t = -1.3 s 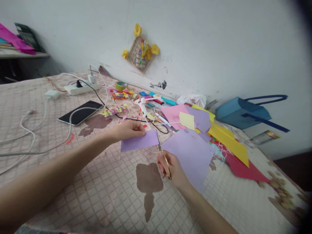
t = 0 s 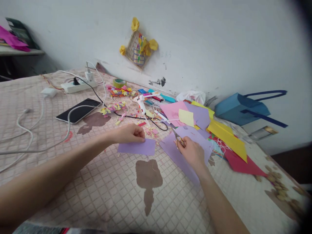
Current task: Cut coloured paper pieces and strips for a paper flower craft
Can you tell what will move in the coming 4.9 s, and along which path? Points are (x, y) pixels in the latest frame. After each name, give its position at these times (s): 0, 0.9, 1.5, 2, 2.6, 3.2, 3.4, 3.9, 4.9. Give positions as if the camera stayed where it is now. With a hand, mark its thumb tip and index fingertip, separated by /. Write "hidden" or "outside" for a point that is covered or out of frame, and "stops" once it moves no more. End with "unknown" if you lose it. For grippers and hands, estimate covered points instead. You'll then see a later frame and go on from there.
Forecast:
gold-handled scissors: (177, 136) (182, 135) (181, 135) (183, 134) (178, 137) (196, 133) (197, 135) (197, 135) (170, 142)
large purple paper sheet: (185, 153) (185, 153) (185, 153) (185, 153) (189, 153) (199, 152) stops
right hand: (178, 142)/(182, 145) (182, 140)/(185, 143) (182, 140)/(184, 141) (185, 139)/(186, 140) (182, 142)/(180, 138) (198, 140)/(199, 138) (198, 141)/(200, 140) (197, 140)/(197, 139) (176, 127)/(175, 123)

